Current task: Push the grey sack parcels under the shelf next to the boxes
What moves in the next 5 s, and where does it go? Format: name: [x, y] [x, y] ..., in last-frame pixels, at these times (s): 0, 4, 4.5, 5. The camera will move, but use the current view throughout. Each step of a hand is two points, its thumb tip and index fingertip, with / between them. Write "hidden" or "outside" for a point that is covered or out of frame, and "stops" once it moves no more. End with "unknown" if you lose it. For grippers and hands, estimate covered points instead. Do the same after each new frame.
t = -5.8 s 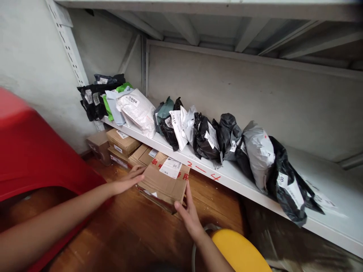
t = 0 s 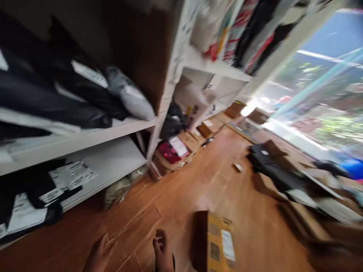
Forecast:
smaller grey sack parcel: [116, 193] outside outside outside
larger grey sack parcel: [138, 175] [35, 247] [35, 247] [32, 250]
left hand: [116, 227]/[109, 223] [19, 264]/[24, 263] outside [45, 254]/[42, 249]
right hand: [147, 224]/[148, 222] [42, 235]/[64, 211] [42, 237]/[56, 219] [44, 235]/[56, 216]

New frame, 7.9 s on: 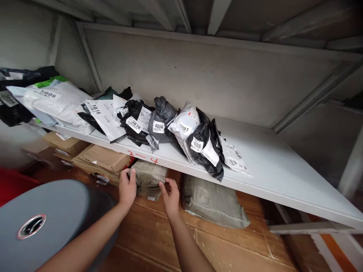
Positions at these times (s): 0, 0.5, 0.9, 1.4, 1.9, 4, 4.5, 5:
smaller grey sack parcel: [149, 179] [146, 181] [146, 179] [147, 178] [146, 179] [149, 183] [164, 193] [168, 191]
larger grey sack parcel: [213, 202] [213, 202] [212, 202] [198, 192] [179, 186] [225, 201] [231, 201] [231, 201]
left hand: [133, 171]/[131, 172] [162, 182]/[161, 172] [160, 180]/[157, 171] [162, 181]/[151, 163] [154, 177]/[147, 163] [147, 203]/[136, 172] [138, 222]/[135, 181] [145, 215]/[146, 178]
right hand: [161, 182]/[162, 180] [207, 211]/[211, 210] [240, 212]/[227, 212] [184, 193]/[211, 195] [177, 197]/[198, 188] [260, 208]/[261, 208] [196, 187]/[201, 184] [202, 188]/[203, 186]

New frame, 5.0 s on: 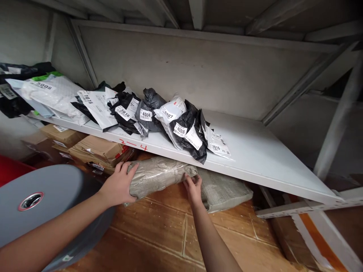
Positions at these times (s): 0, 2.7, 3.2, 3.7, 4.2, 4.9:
smaller grey sack parcel: [158, 176] [136, 169] [136, 165] [143, 167] [136, 165] [132, 164]
larger grey sack parcel: [223, 191] [223, 191] [223, 191] [217, 192] [209, 190] [165, 178]
left hand: [135, 195]/[137, 164] [131, 174]/[127, 169] [150, 178]/[154, 169] [155, 177]/[158, 170] [144, 172]/[145, 165] [142, 171]/[145, 162]
right hand: [190, 174]/[192, 174] [137, 188]/[153, 172] [221, 199]/[233, 202] [241, 190]/[236, 193] [224, 186]/[243, 196] [150, 188]/[166, 177]

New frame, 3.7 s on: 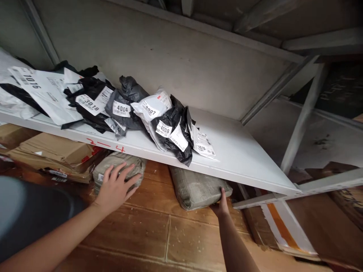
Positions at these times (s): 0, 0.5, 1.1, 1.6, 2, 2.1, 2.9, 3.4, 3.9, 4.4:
smaller grey sack parcel: [119, 172] [111, 170] [105, 169] [108, 173] [108, 170] [106, 172] [110, 172] [106, 168] stops
larger grey sack parcel: [200, 188] [193, 187] [148, 180] [150, 180] [149, 179] [152, 179] [173, 185] [188, 217] [156, 211] [161, 209]
left hand: [134, 182]/[138, 174] [121, 178]/[121, 169] [119, 176]/[123, 165] [115, 179]/[124, 168] [113, 178]/[122, 165] [114, 181]/[124, 167] [127, 174]/[122, 168] [126, 176]/[139, 168] [115, 213]/[124, 192] [119, 212]/[125, 196]
right hand: [221, 186]/[216, 189] [207, 185]/[223, 192] [128, 195]/[147, 181] [148, 205]/[172, 184] [139, 200]/[159, 183] unknown

